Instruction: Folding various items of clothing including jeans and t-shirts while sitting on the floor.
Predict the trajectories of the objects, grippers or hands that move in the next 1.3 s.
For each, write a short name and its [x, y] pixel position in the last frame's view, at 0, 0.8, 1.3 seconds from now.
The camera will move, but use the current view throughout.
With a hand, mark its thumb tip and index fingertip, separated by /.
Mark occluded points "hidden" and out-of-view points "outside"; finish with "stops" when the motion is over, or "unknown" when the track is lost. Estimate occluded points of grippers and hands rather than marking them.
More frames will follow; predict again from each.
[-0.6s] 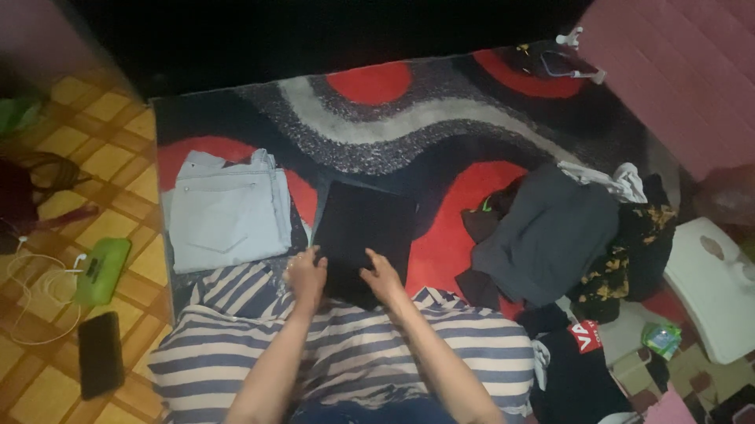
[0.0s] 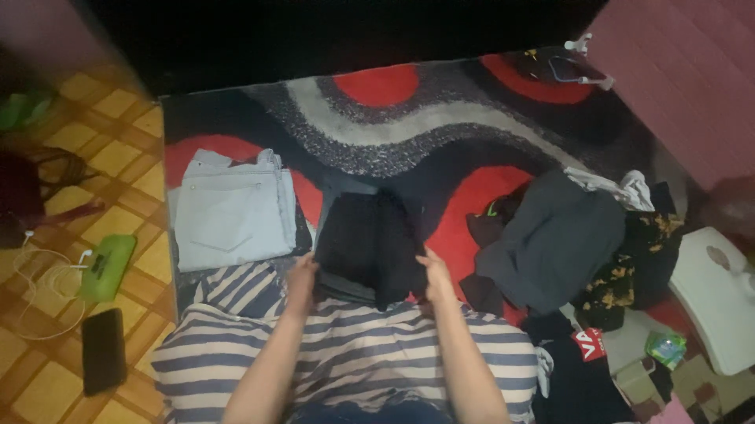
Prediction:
left hand: [315, 260]/[316, 249] [327, 244]/[327, 239] [331, 246]/[325, 243]
right hand: [416, 257]/[414, 242] [344, 267]/[336, 242] [399, 258]/[420, 235]

